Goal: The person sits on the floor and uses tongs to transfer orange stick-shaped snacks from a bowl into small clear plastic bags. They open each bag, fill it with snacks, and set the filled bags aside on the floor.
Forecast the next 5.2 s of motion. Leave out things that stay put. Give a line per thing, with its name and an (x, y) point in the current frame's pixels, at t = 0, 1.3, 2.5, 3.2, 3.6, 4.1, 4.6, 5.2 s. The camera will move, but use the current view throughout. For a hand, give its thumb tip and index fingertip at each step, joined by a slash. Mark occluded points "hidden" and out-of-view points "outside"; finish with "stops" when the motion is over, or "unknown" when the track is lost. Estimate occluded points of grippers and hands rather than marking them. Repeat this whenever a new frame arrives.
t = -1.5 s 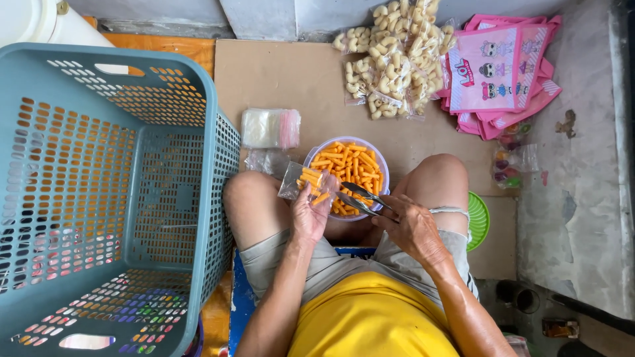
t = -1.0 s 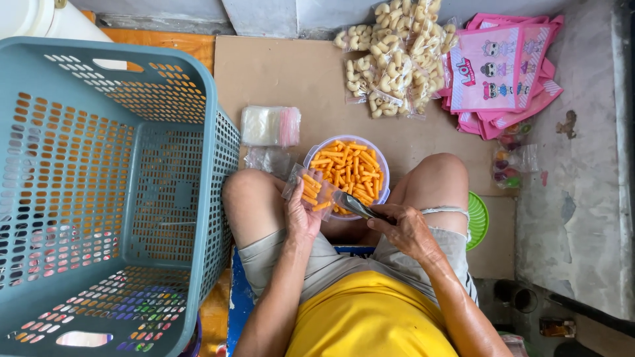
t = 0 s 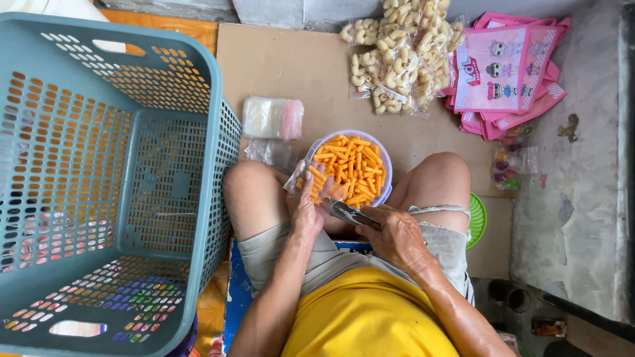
metal tongs: (362, 219) (390, 186) (360, 207) (355, 204) (393, 194) (389, 169) (395, 198) (376, 202)
small clear plastic snack bag: (315, 183) (306, 186) (311, 183) (311, 181) (303, 182) stops
left hand: (308, 173)/(305, 162) (295, 173)/(292, 164) (291, 173)/(289, 160) (305, 174)/(298, 162) (294, 173)/(296, 163) stops
right hand: (355, 229)/(359, 211) (390, 188)/(384, 186) (355, 218)/(358, 203) (352, 213)/(351, 197) (384, 201)/(387, 178) (386, 172)/(379, 164) (395, 200)/(385, 193) (371, 202)/(365, 195)

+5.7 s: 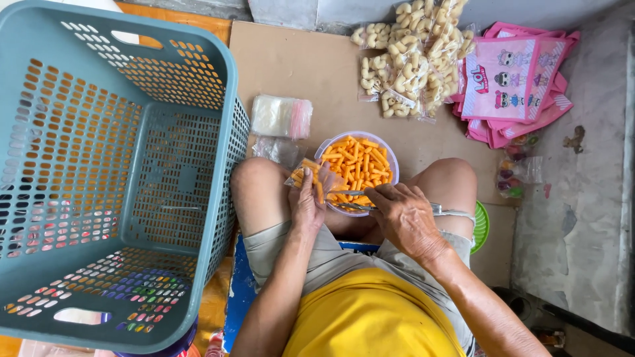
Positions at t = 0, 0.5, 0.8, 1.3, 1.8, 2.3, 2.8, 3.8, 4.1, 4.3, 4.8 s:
metal tongs: (379, 203) (380, 189) (379, 193) (382, 207) (370, 204) (386, 179) (411, 185) (383, 175) (382, 174) (381, 174) (389, 189)
right hand: (373, 211)/(368, 194) (371, 191)/(362, 187) (374, 193)/(363, 184) (377, 217)/(374, 202) (360, 211)/(359, 197) (381, 181)/(382, 173) (411, 184)/(402, 181) (375, 188)/(388, 178) (374, 182)/(385, 173) (373, 181)/(386, 173) (394, 193)/(386, 185)

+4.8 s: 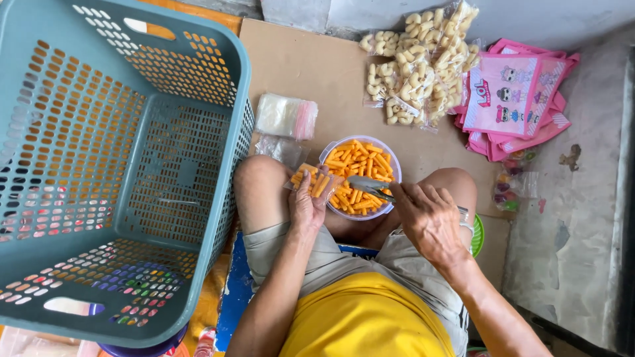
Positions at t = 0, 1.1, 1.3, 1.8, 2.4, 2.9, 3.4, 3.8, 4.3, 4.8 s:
metal tongs: (397, 194) (369, 192) (368, 191) (371, 184) stops
small clear plastic snack bag: (315, 182) (313, 182) (320, 186) (349, 196) (360, 224) (358, 225) (359, 224) (362, 222) (360, 226) (358, 226)
left hand: (307, 170)/(314, 166) (309, 173)/(315, 165) (321, 177)/(324, 168) (313, 197)/(340, 175) (373, 207)/(365, 194) (372, 208)/(361, 191) (372, 209)/(358, 191) (370, 209)/(357, 191) (369, 212)/(354, 189) (371, 212)/(360, 190)
right hand: (401, 198)/(394, 190) (361, 205)/(383, 177) (358, 214)/(388, 177) (389, 200)/(385, 198) (387, 204)/(388, 191) (379, 206)/(384, 195) (378, 206)/(383, 199) (385, 202)/(393, 201) (370, 209)/(380, 200) (373, 208)/(382, 202)

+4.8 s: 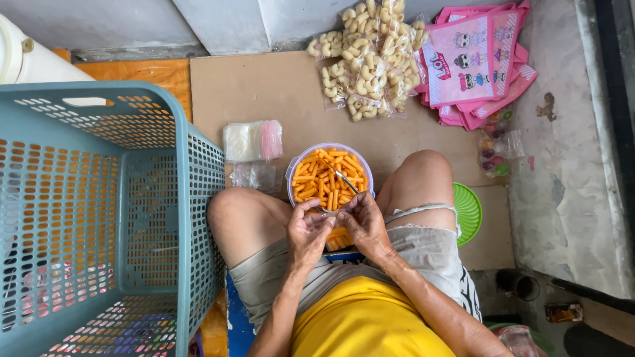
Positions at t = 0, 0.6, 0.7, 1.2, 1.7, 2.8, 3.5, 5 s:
metal tongs: (338, 187) (338, 187) (338, 187) (338, 187) (338, 187) (339, 199) (330, 211) (329, 227)
small clear plastic snack bag: (336, 233) (332, 229) (333, 231) (332, 237) (334, 231) (294, 67) stops
small clear plastic snack bag: hidden hidden hidden hidden hidden (251, 174) (265, 180) (296, 200)
left hand: (337, 220)/(322, 200) (319, 218)/(309, 209) (325, 219)/(315, 205) (324, 221)/(325, 223) (317, 210)/(321, 217) (286, 185)/(278, 170) (269, 188)/(231, 183) (310, 206)/(296, 197)
right hand: (340, 214)/(347, 206) (339, 217)/(351, 203) (337, 217)/(346, 207) (340, 219)/(350, 209) (332, 223)/(333, 207) (336, 222)/(346, 192) (334, 223)/(330, 207) (331, 236)/(329, 219)

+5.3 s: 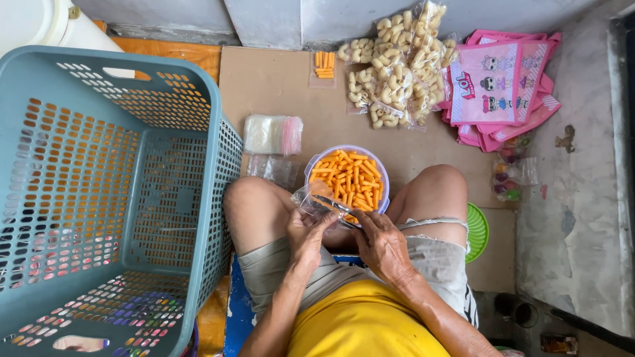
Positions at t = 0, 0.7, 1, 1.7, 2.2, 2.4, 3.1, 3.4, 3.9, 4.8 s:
metal tongs: (349, 217) (397, 221) (402, 225) (395, 219) (371, 213) (400, 217) (390, 208) (369, 216) (352, 233) (362, 215)
small clear plastic snack bag: (317, 202) (293, 206) (292, 205) (295, 205) (302, 203) (298, 202) (298, 202) (301, 200) (297, 193) (307, 196)
left hand: (339, 208)/(317, 206) (294, 190)/(295, 188) (288, 188)/(293, 186) (283, 188)/(296, 187) (311, 192)/(303, 184) (306, 193)/(298, 184) (306, 196)/(298, 185) (308, 190)/(305, 182) (306, 184)/(299, 175) (323, 189)/(313, 175)
right hand: (355, 229)/(353, 210) (398, 236)/(398, 219) (398, 230)/(397, 220) (398, 221)/(393, 221) (370, 221)/(364, 205) (403, 228)/(405, 220) (392, 217)/(398, 210) (371, 226)/(373, 214) (355, 242)/(358, 231) (363, 228)/(365, 210)

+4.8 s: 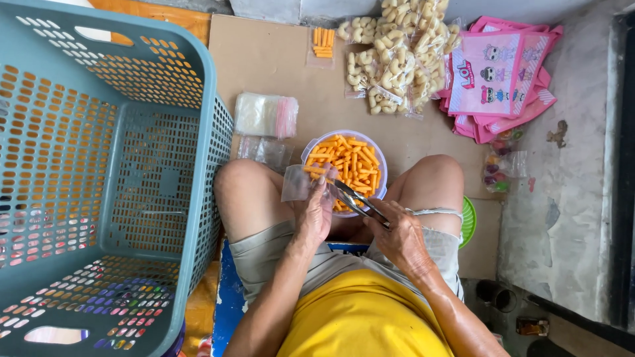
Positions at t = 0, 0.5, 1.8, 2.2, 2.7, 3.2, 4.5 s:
metal tongs: (365, 206) (368, 205) (393, 205) (380, 212) (399, 213) (360, 202) (387, 185)
left hand: (324, 177)/(313, 161) (320, 178)/(306, 161) (293, 176)/(296, 167) (294, 174)/(296, 166) (294, 175)/(299, 167) (312, 171)/(309, 161) (300, 169)/(294, 161)
right hand: (364, 219)/(367, 200) (364, 216)/(367, 197) (394, 207)/(393, 208) (380, 222)/(389, 218) (397, 226)/(397, 219) (363, 210)/(364, 202) (390, 192)/(386, 188)

